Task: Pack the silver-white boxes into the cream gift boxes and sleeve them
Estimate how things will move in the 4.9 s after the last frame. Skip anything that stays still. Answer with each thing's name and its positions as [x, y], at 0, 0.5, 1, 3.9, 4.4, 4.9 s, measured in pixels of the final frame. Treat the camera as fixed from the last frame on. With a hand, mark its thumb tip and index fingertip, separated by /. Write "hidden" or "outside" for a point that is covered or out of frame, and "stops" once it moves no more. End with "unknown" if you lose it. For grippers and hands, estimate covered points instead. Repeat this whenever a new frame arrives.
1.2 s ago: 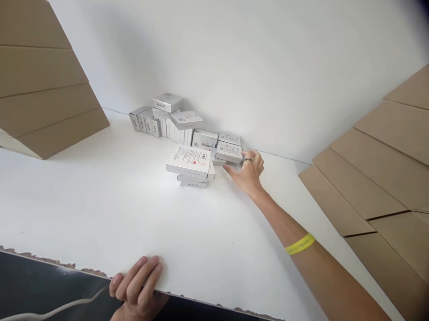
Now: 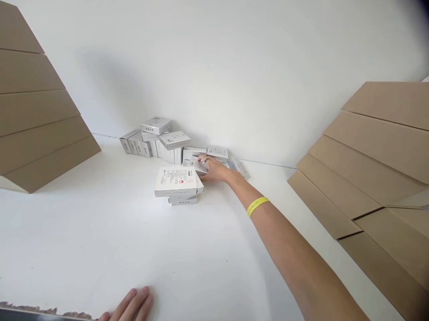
stack of silver-white boxes: [200, 166] [195, 164] [218, 188] stops
silver-white box: [218, 153] [218, 153] [218, 153] [218, 155] [221, 158] [232, 149]
right hand: [196, 182]/[197, 162] [194, 180]/[193, 162] [221, 203]/[220, 179] [218, 164]/[226, 161] [214, 165]/[233, 148] [230, 164]/[231, 149]

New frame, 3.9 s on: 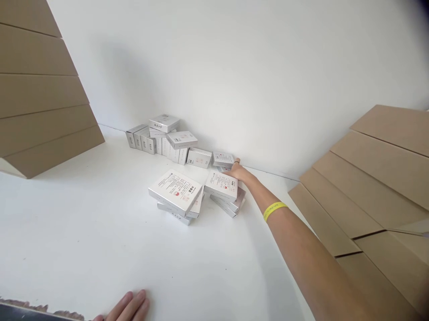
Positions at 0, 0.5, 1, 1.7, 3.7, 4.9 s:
stack of silver-white boxes: [225, 192] [225, 192] [225, 192] [225, 192] [233, 206] [248, 224]
silver-white box: [223, 159] [225, 162] [241, 155] [234, 178] [243, 192] [264, 211]
right hand: [221, 168]/[229, 166] [219, 168]/[238, 154] [238, 170]/[240, 155] [234, 196]/[238, 174] [236, 224]/[256, 202] [256, 254]/[271, 223]

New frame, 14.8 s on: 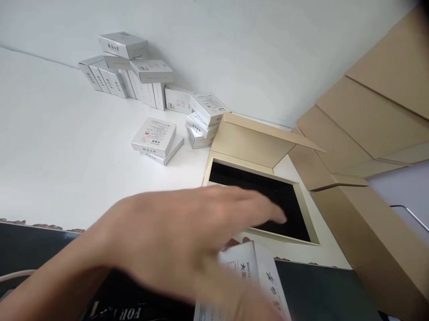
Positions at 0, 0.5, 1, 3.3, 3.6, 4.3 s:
silver-white box: hidden [223, 238] [241, 235] [227, 206] stops
silver-white box: [154, 136] [154, 136] [154, 136] [210, 155] [240, 177] [294, 215]

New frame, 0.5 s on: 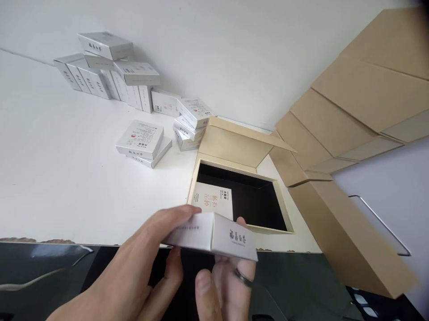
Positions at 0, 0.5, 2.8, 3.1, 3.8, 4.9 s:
silver-white box: [211, 235] [228, 230] [214, 204] stops
silver-white box: [140, 139] [140, 139] [194, 156] [224, 176] [271, 207] [254, 212]
silver-white box: [151, 156] [151, 156] [151, 156] [151, 156] [151, 156] [177, 141]
left hand: [171, 274]/[181, 211] [229, 281]/[246, 212] [189, 128]/[217, 136] unknown
right hand: [209, 261]/[235, 222] [252, 291]/[234, 243] [260, 252]/[253, 251] [260, 256]/[251, 256] [257, 265]/[247, 264] [248, 260]/[240, 258]

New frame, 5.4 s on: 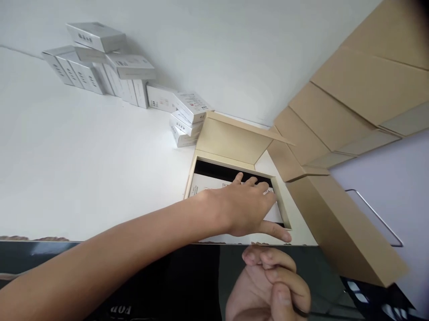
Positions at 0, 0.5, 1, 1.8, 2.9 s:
silver-white box: [204, 185] [204, 185] [225, 204] stops
silver-white box: [268, 207] [261, 206] [261, 206] [255, 207] [253, 207]
left hand: [289, 239]/[269, 203] [243, 230]/[247, 189] [223, 227]/[232, 193] [227, 227]/[231, 191] [228, 226]/[228, 195]
right hand: [278, 275]/[266, 277] [266, 271]/[253, 273] [258, 232]/[255, 199] [250, 229]/[241, 210] [248, 230]/[244, 214]

